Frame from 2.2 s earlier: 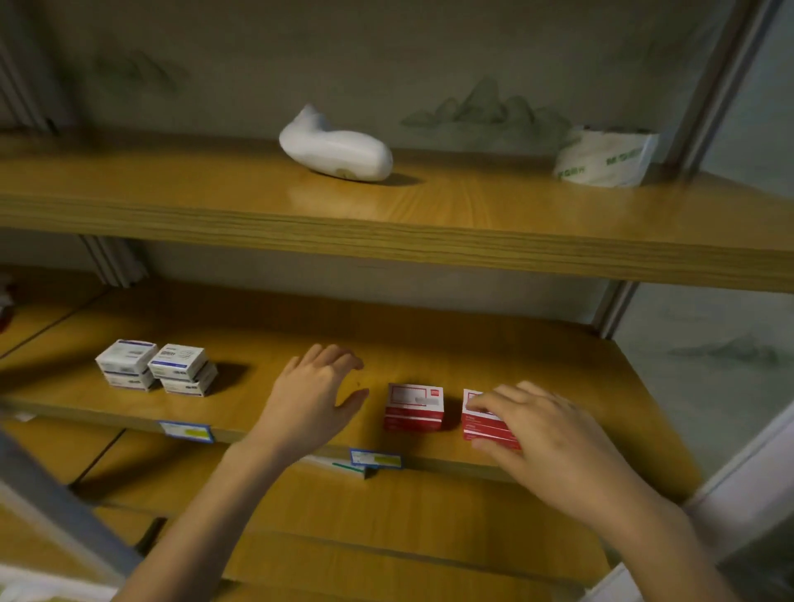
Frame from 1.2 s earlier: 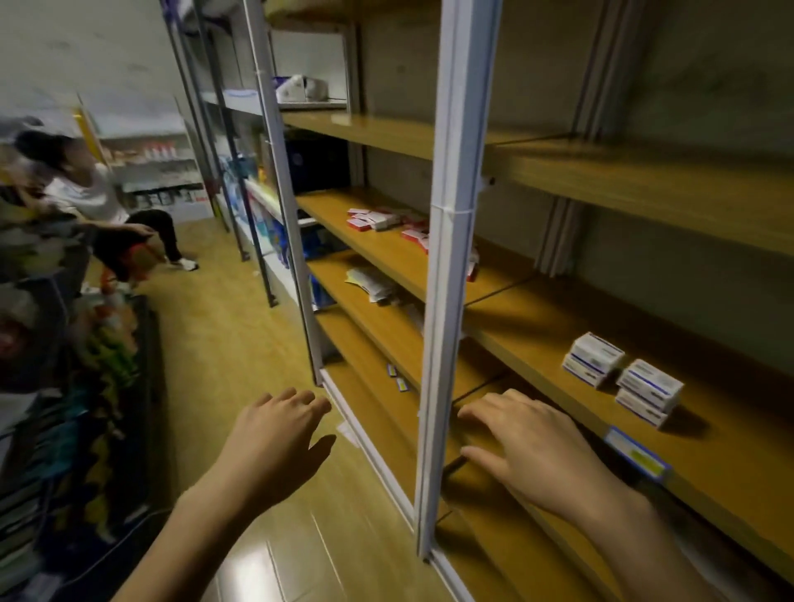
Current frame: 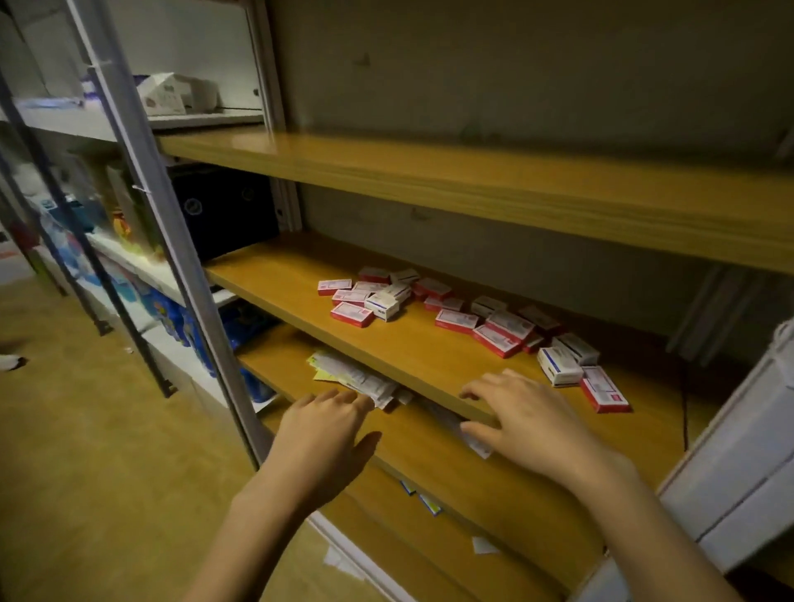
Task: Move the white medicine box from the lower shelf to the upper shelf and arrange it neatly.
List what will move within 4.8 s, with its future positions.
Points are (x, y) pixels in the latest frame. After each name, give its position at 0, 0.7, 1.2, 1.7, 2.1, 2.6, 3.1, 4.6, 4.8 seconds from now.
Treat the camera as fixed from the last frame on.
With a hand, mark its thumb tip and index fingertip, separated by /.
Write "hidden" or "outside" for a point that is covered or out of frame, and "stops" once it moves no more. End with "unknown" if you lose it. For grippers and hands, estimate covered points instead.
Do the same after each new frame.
red and white box: (510, 325) (510, 325) (510, 322) (516, 332) (515, 352) (586, 467) outside hidden hidden
red and white box: (457, 320) (457, 320) (457, 320) (465, 321) (450, 315) (466, 366) outside hidden hidden
left hand: (390, 420)/(386, 386) (405, 317)/(412, 307) (426, 310)/(435, 295) (459, 323)/(472, 302) (444, 321)/(459, 300) (449, 389)/(479, 359) outside unknown
right hand: (451, 416)/(444, 378) (476, 333)/(493, 310) (500, 323)/(521, 305) (498, 329)/(527, 310) (494, 348)/(529, 327) (542, 476)/(600, 457) outside unknown

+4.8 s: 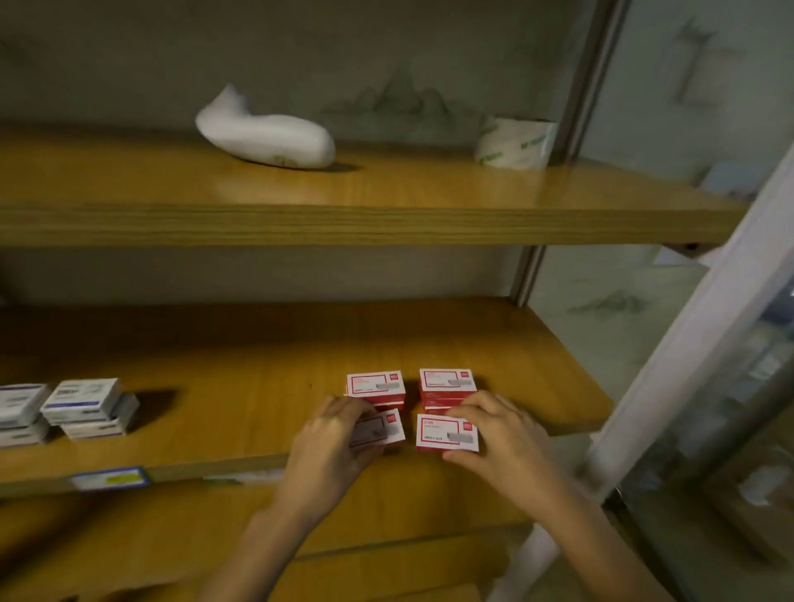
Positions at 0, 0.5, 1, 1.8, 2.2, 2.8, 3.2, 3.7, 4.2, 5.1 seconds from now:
red and white box: (447, 433) (441, 417) hidden hidden hidden hidden hidden hidden hidden (451, 413)
left hand: (385, 444)/(378, 407) (393, 428)/(391, 403) (296, 476)/(286, 454) outside unknown
right hand: (436, 452)/(438, 401) (438, 432)/(439, 398) (369, 441)/(357, 409) outside unknown

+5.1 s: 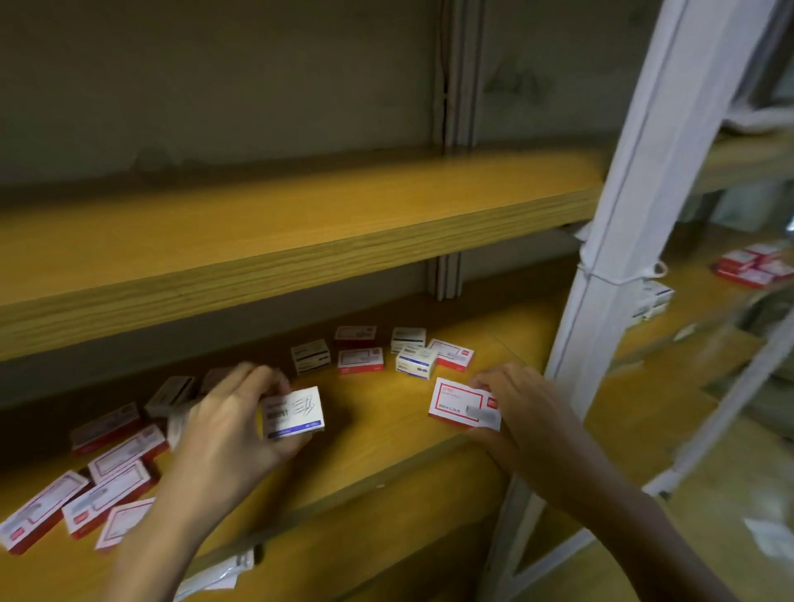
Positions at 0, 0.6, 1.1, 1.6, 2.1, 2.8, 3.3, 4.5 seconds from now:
red and white box: (465, 405) (790, 415) outside outside (774, 278) (766, 277) stops
white box with blue stripe: (293, 413) (681, 411) outside outside (764, 274) (708, 292) (658, 278) hidden
left hand: (307, 439)/(293, 392) (704, 455)/(722, 396) outside outside (790, 284)/(778, 259) (736, 297)/(714, 277) (683, 280)/(655, 261) outside
right hand: (452, 419)/(453, 367) outside outside outside outside/(783, 258) (788, 268)/(768, 256) (754, 278)/(733, 265) (732, 506)/(703, 497)

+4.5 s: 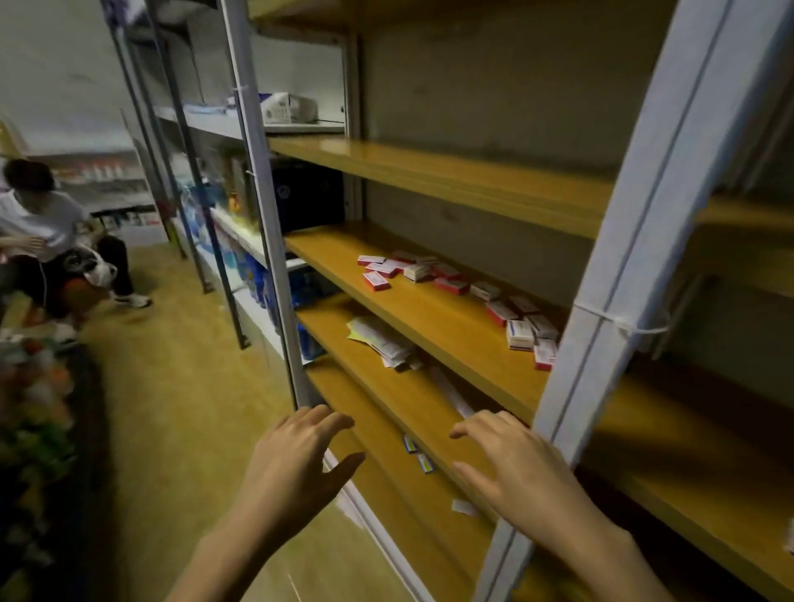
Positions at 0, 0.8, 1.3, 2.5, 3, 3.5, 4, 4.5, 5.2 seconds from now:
red and white box: (376, 281) (376, 281) (376, 281) (374, 268) (396, 290) (469, 428) (691, 529) outside hidden
white box with blue stripe: (416, 271) (416, 271) (416, 271) (413, 273) (438, 331) (578, 550) outside outside outside
left hand: (373, 450)/(367, 415) (329, 299)/(332, 287) (356, 274)/(366, 263) (370, 270)/(387, 261) (387, 300)/(410, 293) (458, 458)/(500, 433) (677, 560)/(720, 525) (793, 564)/outside outside
right hand: (442, 455)/(434, 422) (373, 300)/(375, 285) (404, 270)/(410, 263) (396, 272)/(415, 257) (412, 326)/(443, 314) (532, 540)/(602, 537) outside outside unknown

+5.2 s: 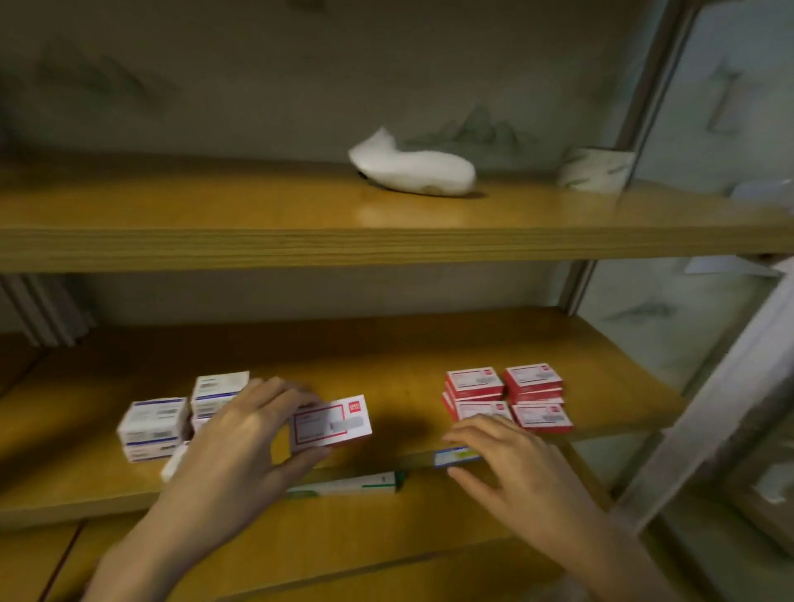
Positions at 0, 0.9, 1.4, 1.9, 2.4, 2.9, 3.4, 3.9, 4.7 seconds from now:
red and white box: (330, 423) (495, 409) stops
left hand: (335, 452)/(334, 400) (511, 407)/(483, 365) outside unknown
right hand: (439, 467)/(425, 430) (580, 436)/(551, 397) (310, 578)/(260, 534) outside unknown

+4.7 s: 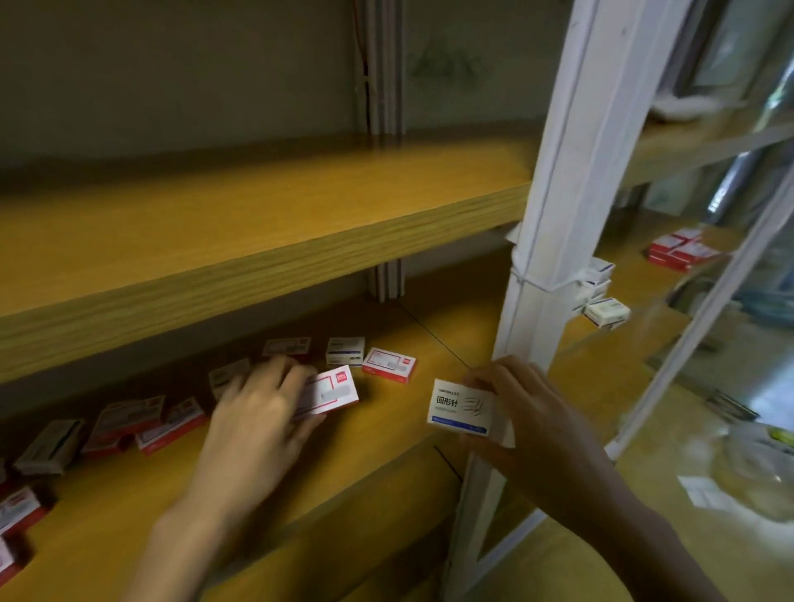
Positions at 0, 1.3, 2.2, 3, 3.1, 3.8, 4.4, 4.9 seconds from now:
white box with blue stripe: (460, 407) (782, 339) (633, 294) (642, 288) (642, 288) (642, 288) (642, 288) hidden
red and white box: (325, 392) (660, 341) (663, 294) (744, 225) (741, 224) (758, 216) hidden hidden
left hand: (322, 415)/(316, 372) (677, 381)/(662, 339) (671, 333)/(647, 301) (732, 239)/(712, 221) (726, 237)/(707, 220) (726, 246)/(698, 236) outside outside
right hand: (452, 435)/(457, 377) outside/(791, 317) (644, 299)/(623, 273) (782, 235)/(755, 220) (787, 232)/(761, 220) (779, 236)/(752, 223) outside outside

